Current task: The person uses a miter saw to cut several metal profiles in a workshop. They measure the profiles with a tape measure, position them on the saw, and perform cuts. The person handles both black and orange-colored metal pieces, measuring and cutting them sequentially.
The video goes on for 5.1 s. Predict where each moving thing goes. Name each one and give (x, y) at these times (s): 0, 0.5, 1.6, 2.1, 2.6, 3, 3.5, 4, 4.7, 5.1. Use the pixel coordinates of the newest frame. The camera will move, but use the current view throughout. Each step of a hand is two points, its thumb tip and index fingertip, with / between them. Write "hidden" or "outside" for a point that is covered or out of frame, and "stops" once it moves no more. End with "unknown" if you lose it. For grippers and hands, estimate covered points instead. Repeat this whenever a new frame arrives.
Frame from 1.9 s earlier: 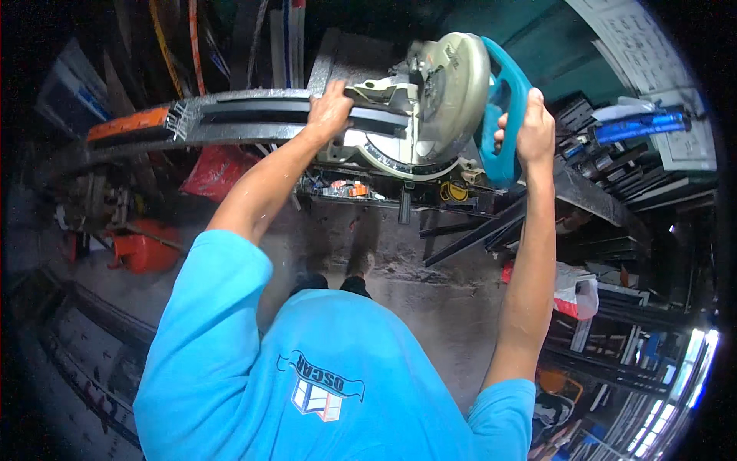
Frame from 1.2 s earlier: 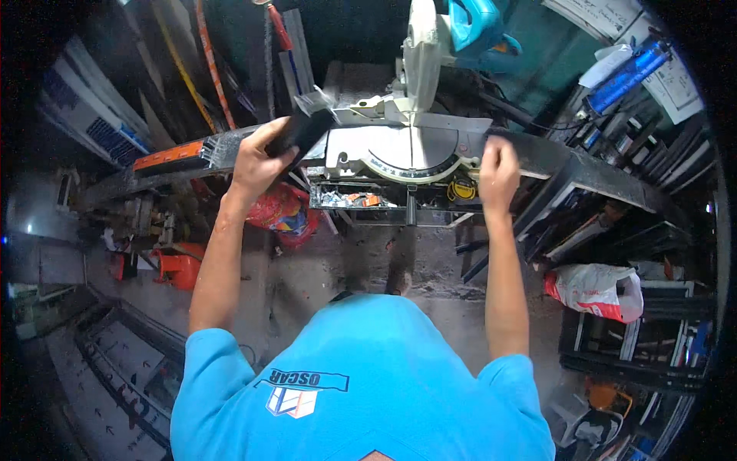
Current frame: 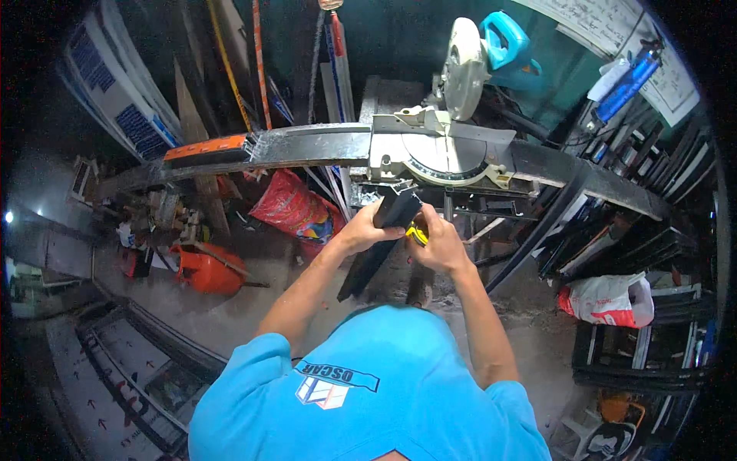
black metal profile: (379, 242) (321, 219) (365, 220) (334, 222) (287, 234) (289, 238) (290, 240) (290, 242) (294, 245) (305, 250)
yellow tape measure: (417, 233) (402, 273) (393, 241) (416, 251) (437, 260) (436, 261) (435, 261) (436, 263) (437, 269) (438, 274)
left hand: (402, 235)/(403, 210) (287, 176)/(299, 179) (334, 173)/(356, 178) (267, 168)/(288, 163) (204, 202)/(223, 192) (206, 207)/(224, 201) (208, 210)/(226, 203) (209, 212)/(228, 204) (214, 214)/(232, 209) (224, 213)/(246, 204)
right hand: (406, 239)/(417, 202) (391, 273)/(394, 258) (383, 237)/(386, 225) (406, 261)/(409, 241) (429, 271)/(428, 251) (428, 271)/(426, 253) (429, 272)/(427, 255) (430, 275)/(427, 259) (432, 281)/(430, 265) (433, 284)/(429, 271)

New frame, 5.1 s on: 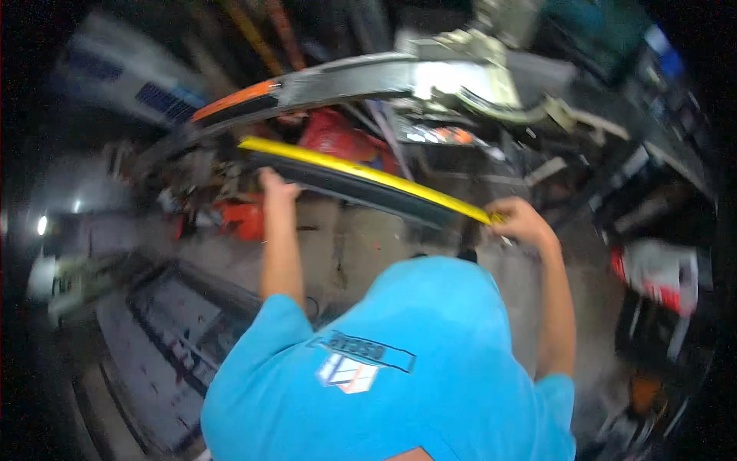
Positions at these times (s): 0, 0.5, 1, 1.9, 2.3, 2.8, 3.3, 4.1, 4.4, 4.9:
yellow tape measure: (497, 220) (505, 236) (500, 234) (502, 229) (503, 229) (501, 228) (499, 225) (496, 219) (495, 218) (504, 232)
left hand: (261, 160)/(284, 148) (263, 170)/(299, 158) (255, 173)/(287, 163) (259, 172)/(292, 167) (259, 171)/(294, 165) (257, 171)/(287, 164) (257, 169)/(289, 161) (256, 171)/(284, 163) (256, 170)/(287, 160) (267, 170)/(295, 154)
right hand: (490, 231)/(487, 215) (498, 245)/(497, 227) (494, 244)/(493, 225) (495, 238)/(496, 217) (496, 237)/(497, 216) (494, 237)/(496, 216) (491, 234)/(493, 213) (488, 229)/(489, 207) (488, 228)/(491, 207) (496, 239)/(495, 222)

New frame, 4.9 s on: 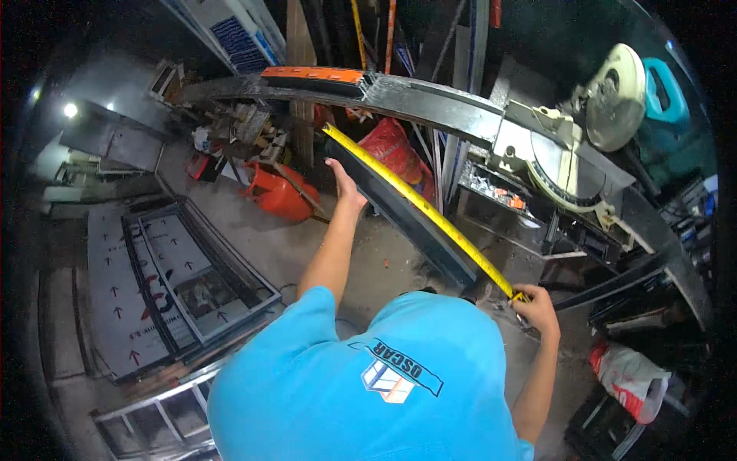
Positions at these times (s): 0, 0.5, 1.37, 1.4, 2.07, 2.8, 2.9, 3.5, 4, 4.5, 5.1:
black metal profile: (403, 217) (401, 217) hidden hidden (391, 216) (399, 225) (405, 218) (395, 198) (401, 201) (416, 202) (463, 221)
yellow tape measure: (519, 301) (517, 306) (516, 290) (516, 291) (518, 290) (524, 295) (525, 304) (530, 311) (524, 316) (519, 315) (497, 274)
right hand: (511, 304)/(514, 288) (511, 309)/(511, 297) (508, 299)/(511, 281) (508, 299)/(511, 282) (511, 298)/(514, 280) (512, 300)/(517, 285) (516, 309)/(520, 292) (525, 316)/(523, 300) (519, 320)/(519, 303) (511, 304)/(516, 285) (486, 278)/(496, 261)

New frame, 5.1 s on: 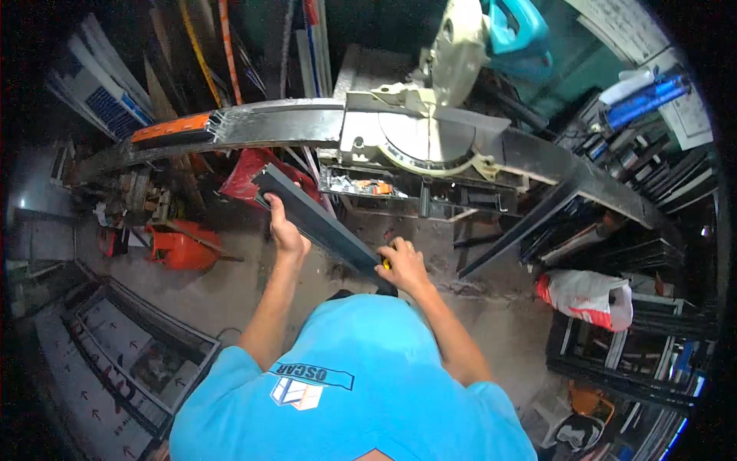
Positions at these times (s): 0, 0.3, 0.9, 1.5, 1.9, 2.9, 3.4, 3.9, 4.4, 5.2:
black metal profile: (326, 229) (336, 224) (356, 242) (404, 262) (473, 273) (588, 192) (587, 191) (592, 202) stops
yellow tape measure: (387, 263) (394, 263) (420, 264) (437, 322) (462, 342) hidden hidden (570, 194) (450, 194) (445, 192)
left hand: (262, 196)/(293, 184) (285, 179)/(301, 176) (299, 184)/(299, 172) (389, 178)/(393, 172) (491, 217)/(491, 212) (399, 271)/(392, 266) (412, 268)/(404, 265) (389, 281)/(381, 276) (329, 246)/(328, 242) (207, 142)/(206, 113)
right hand: (376, 271)/(382, 251) (383, 269)/(385, 256) (407, 278)/(407, 267) (421, 323)/(428, 314) (450, 332)/(460, 329) (588, 198)/(597, 202) (591, 199)/(596, 202) (547, 189)/(557, 178) (449, 187)/(470, 175) (476, 209)/(494, 205)

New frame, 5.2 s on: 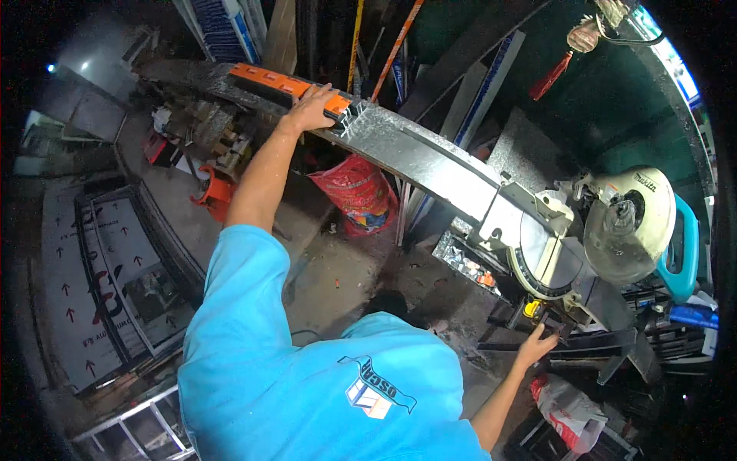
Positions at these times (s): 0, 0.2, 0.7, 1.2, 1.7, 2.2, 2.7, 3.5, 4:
orange-faced metal profile: (288, 90) (290, 89) (319, 93) (454, 150) (529, 269) (513, 239) (502, 198) (511, 200) (512, 202)
left hand: (323, 123)/(335, 89) (321, 119)/(340, 93) (358, 123)/(378, 100) (508, 194)/(523, 173) (548, 311)/(556, 291) (510, 251)/(533, 241) (498, 198)/(524, 200) (496, 201)/(527, 194) (502, 204)/(527, 196)
right hand: (542, 325)/(555, 326) (525, 337)/(540, 333) (498, 339)/(514, 327) (511, 316)/(521, 307) (518, 280)/(517, 267) (520, 266)/(512, 255) (511, 304)/(501, 295) (510, 241)/(528, 233) (505, 239)/(528, 236)

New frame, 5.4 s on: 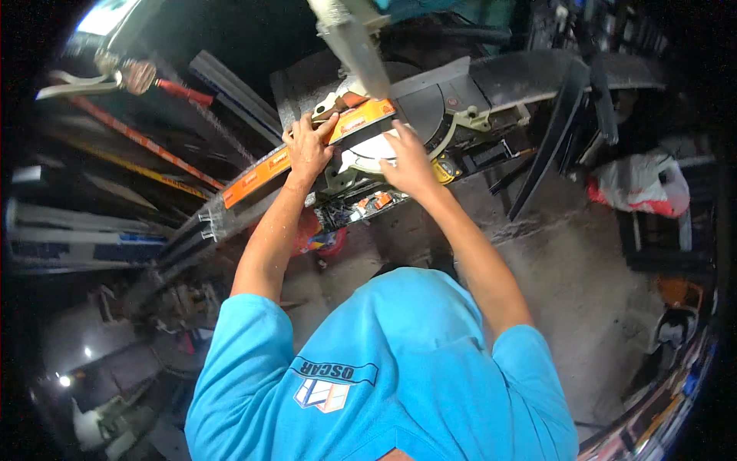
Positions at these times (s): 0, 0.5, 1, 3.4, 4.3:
miter saw with teal handle: (357, 35) (357, 35) (357, 35) hidden (379, 68)
left hand: (330, 144)/(337, 113) (345, 140)/(344, 110) (338, 139)/(342, 113) (324, 144)/(328, 117) (341, 132)/(345, 111)

